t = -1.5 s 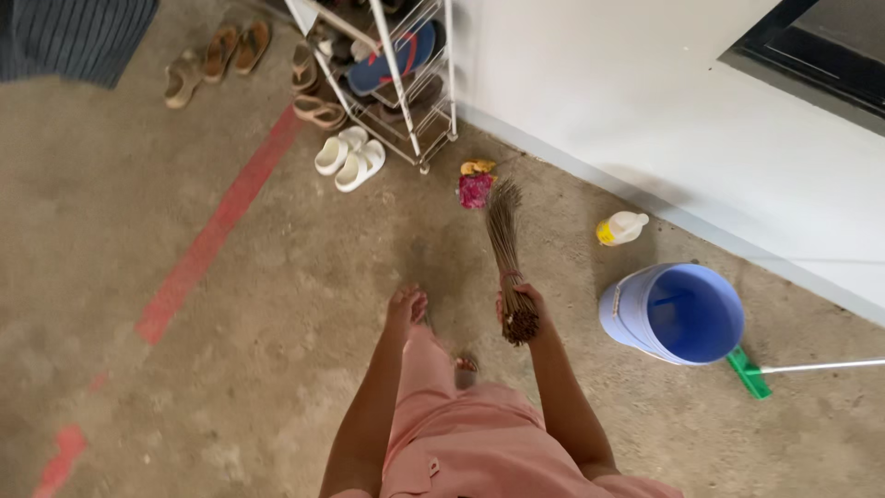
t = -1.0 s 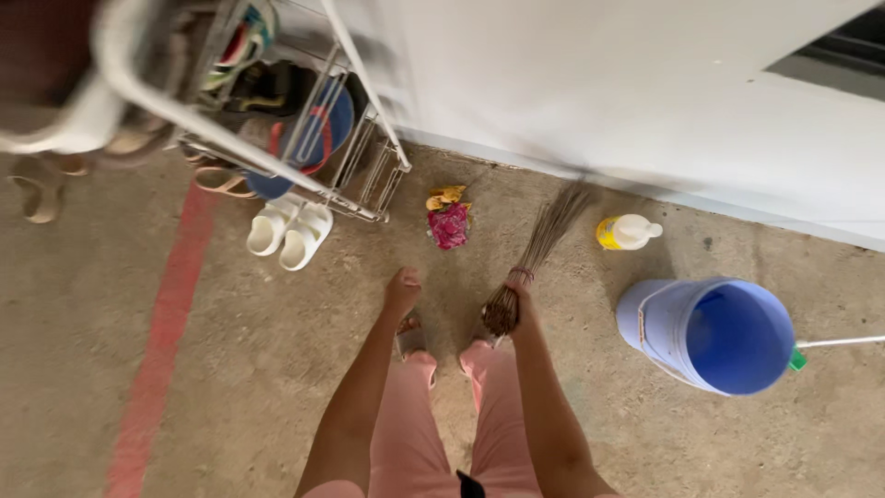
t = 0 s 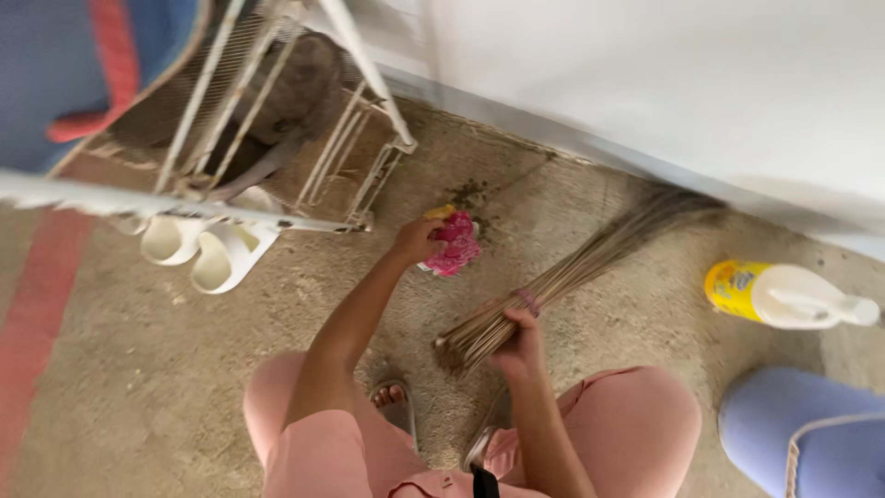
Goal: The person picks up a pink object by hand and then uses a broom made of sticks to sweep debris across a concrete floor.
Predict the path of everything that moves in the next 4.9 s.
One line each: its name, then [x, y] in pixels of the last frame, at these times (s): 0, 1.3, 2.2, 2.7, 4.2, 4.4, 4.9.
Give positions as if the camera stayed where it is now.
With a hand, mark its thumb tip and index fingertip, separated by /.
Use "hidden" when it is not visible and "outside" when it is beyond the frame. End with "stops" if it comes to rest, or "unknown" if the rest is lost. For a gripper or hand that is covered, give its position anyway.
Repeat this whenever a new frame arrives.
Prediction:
stick broom: [570, 277] [407, 442] outside outside hidden hidden hidden
pink and yellow cloth bundle: [451, 241] outside hidden hidden hidden hidden hidden
left hand: [445, 247]/[442, 231] [84, 466]/[23, 459] unknown
right hand: [508, 312]/[506, 300] outside outside outside unknown

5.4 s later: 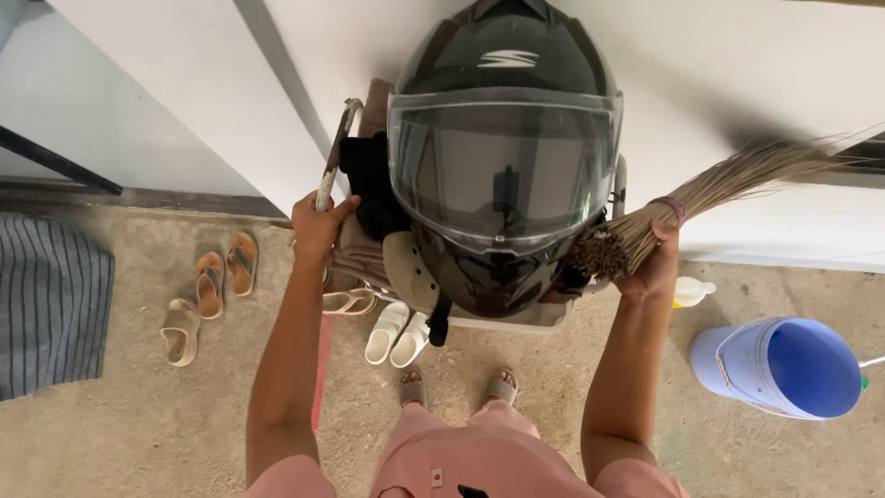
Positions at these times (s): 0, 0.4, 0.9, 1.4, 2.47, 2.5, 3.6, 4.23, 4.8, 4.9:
stick broom: [684, 202] [790, 198] [854, 195] [792, 318] [427, 391] [426, 392] [328, 297] [345, 306] [366, 296] [350, 298]
white shoe rack loaded with shoes and a helmet: [473, 221] [532, 226] [578, 232] [580, 239] [564, 264] [563, 261] [509, 235] [500, 240] [504, 237] [505, 234]
left hand: [356, 197]/[329, 213] [413, 193]/[402, 211] [469, 183]/[461, 206] [478, 233]/[465, 201] [482, 222]/[478, 172] [482, 221]/[478, 170] [445, 242]/[478, 191] stops
right hand: [660, 222]/[636, 206] [742, 233]/[728, 208] [791, 246]/[764, 229] [797, 325]/[799, 304] [435, 403]/[420, 388] [429, 408]/[416, 391] [332, 303]/[315, 299] [349, 302]/[344, 293] [349, 289]/[349, 287] [329, 287]/[333, 287]

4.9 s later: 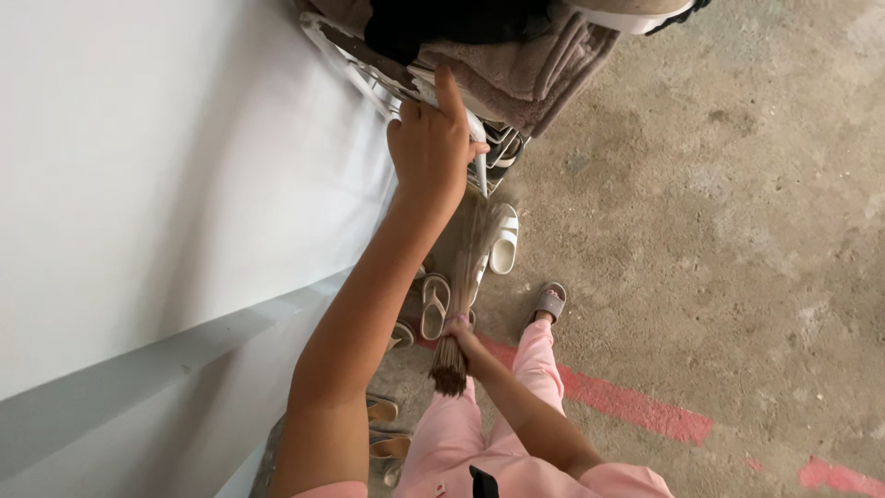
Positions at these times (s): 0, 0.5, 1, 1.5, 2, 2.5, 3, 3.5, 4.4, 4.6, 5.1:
stick broom: [462, 302] [461, 293] [488, 293] [504, 306] [513, 313] [468, 314] [468, 301] [424, 368] [449, 362] [478, 340] [458, 351]
white shoe rack loaded with shoes and a helmet: [470, 76] [463, 76] [458, 76] [468, 92] [487, 107] [462, 109] [453, 112] [438, 118] [442, 114] stops
white slide sandal: [478, 274] [478, 274] [468, 271] [481, 274] [538, 288] stops
white slide sandal: [503, 239] [503, 239] [521, 239] [532, 233] [566, 240] stops
dry leaves and debris: hidden [528, 171] [582, 155] [581, 182] stops
left hand: [486, 147]/[439, 64] [484, 151]/[440, 67] [482, 152]/[438, 69] [479, 152]/[433, 67] [477, 150]/[429, 69] [486, 149]/[440, 67] [492, 137]/[449, 65] [492, 135]/[453, 75] [496, 134]/[459, 74] [497, 132]/[460, 77] [495, 130]/[458, 68]
right hand: [446, 322]/[443, 317] [439, 307]/[439, 303] [466, 328]/[464, 329] [518, 319]/[503, 328] [497, 321]/[492, 319] [472, 323]/[458, 317] [475, 312]/[458, 315] [428, 349]/[408, 357] [459, 363]/[443, 381] [486, 340]/[463, 351] [457, 351]/[443, 365]

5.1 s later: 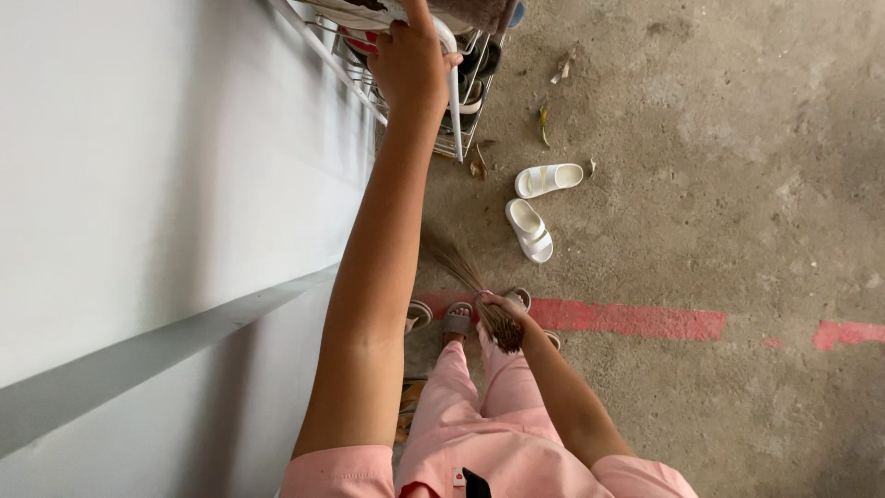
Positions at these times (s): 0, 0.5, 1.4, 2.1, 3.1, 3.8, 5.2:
stick broom: [477, 295] [477, 297] [494, 294] [536, 200] [516, 254] [496, 256] [474, 244]
white shoe rack loaded with shoes and a helmet: [408, 53] [409, 53] [418, 52] [406, 26] [428, 29] [421, 26] outside
dry leaves and debris: [539, 122] [539, 122] [539, 122] [561, 87] [535, 78] stops
left hand: [457, 56]/outside [456, 60]/outside [451, 59]/[405, 6] [460, 66]/[420, 16] stops
right hand: [476, 295]/[467, 312] [484, 307]/[478, 320] [497, 303]/[490, 322] [508, 249]/[514, 261] [533, 274]/[527, 293] [482, 284]/[485, 292] [466, 240]/[468, 257]

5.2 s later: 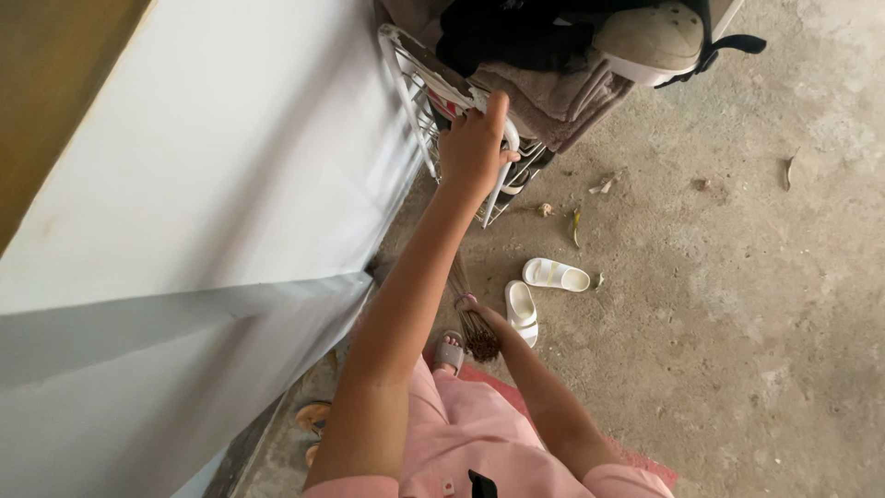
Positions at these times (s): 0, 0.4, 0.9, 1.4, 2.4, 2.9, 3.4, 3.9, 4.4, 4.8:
stick broom: [467, 307] [447, 339] [476, 300] [480, 295] [455, 342] [516, 301] [499, 327] [602, 275] [761, 109] [808, 73]
white shoe rack loaded with shoes and a helmet: [519, 90] [519, 93] [520, 88] [522, 95] [510, 112] [500, 127] [496, 129] [498, 92] [538, 59] [546, 50]
left hand: [521, 154]/[501, 109] [520, 157]/[500, 110] [523, 154]/[503, 109] [522, 154]/[504, 107] [521, 156]/[502, 108] [523, 159]/[502, 110] [517, 156]/[500, 111] [516, 159]/[499, 115] [530, 148]/[493, 117] [506, 119]/[491, 115]
right hand: [461, 300]/[457, 316] [436, 313]/[436, 326] [476, 284]/[462, 293] [477, 283]/[466, 289] [453, 346]/[441, 359] [516, 309]/[511, 323] [503, 345]/[492, 356] [602, 288]/[586, 289] [784, 91]/[776, 90] [842, 45]/[813, 50]

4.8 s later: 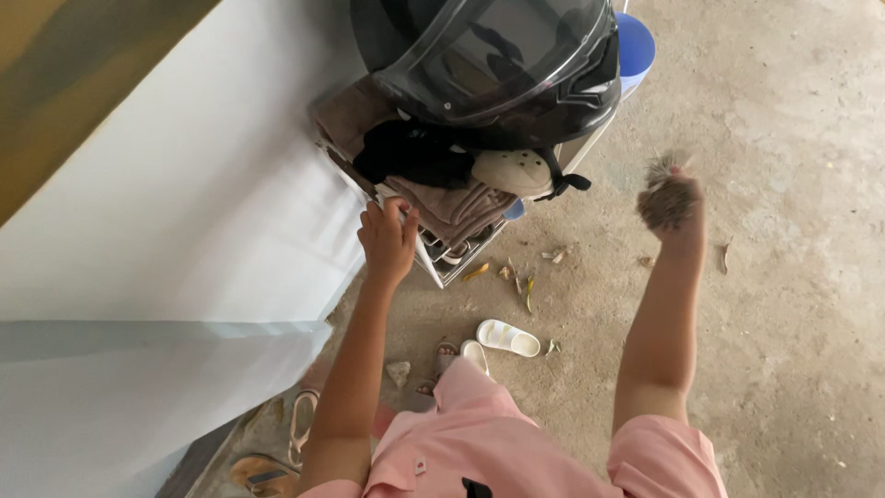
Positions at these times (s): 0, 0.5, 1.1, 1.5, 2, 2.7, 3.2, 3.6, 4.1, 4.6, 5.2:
stick broom: [668, 194] [655, 108] outside [574, 13] [568, 62] [497, 127] [489, 135] [474, 116] [493, 144] [486, 145] [440, 90]
white shoe rack loaded with shoes and a helmet: [449, 166] [469, 152] [475, 130] [486, 124] [461, 173] [393, 231] [389, 247] [384, 247] [392, 254] [382, 255] [382, 251]
left hand: [417, 216]/[406, 211] [403, 213]/[400, 206] [363, 203]/[350, 205] [370, 198]/[375, 204] [342, 263]/[345, 266] [263, 353]/[267, 351] [257, 356]/[261, 360] [273, 367]/[276, 370] [277, 366]/[280, 373] [249, 349]/[254, 350] [243, 353]/[241, 354]
right hand: [687, 177]/[671, 177] [650, 135]/[638, 110] [578, 23]/[547, 9] [571, 7]/outside [538, 42]/[522, 31] [460, 100]/[443, 94] [456, 103]/[451, 102] [435, 100]/[429, 94] [458, 115]/[447, 107] [450, 112]/[441, 105] [424, 119]/[427, 105]

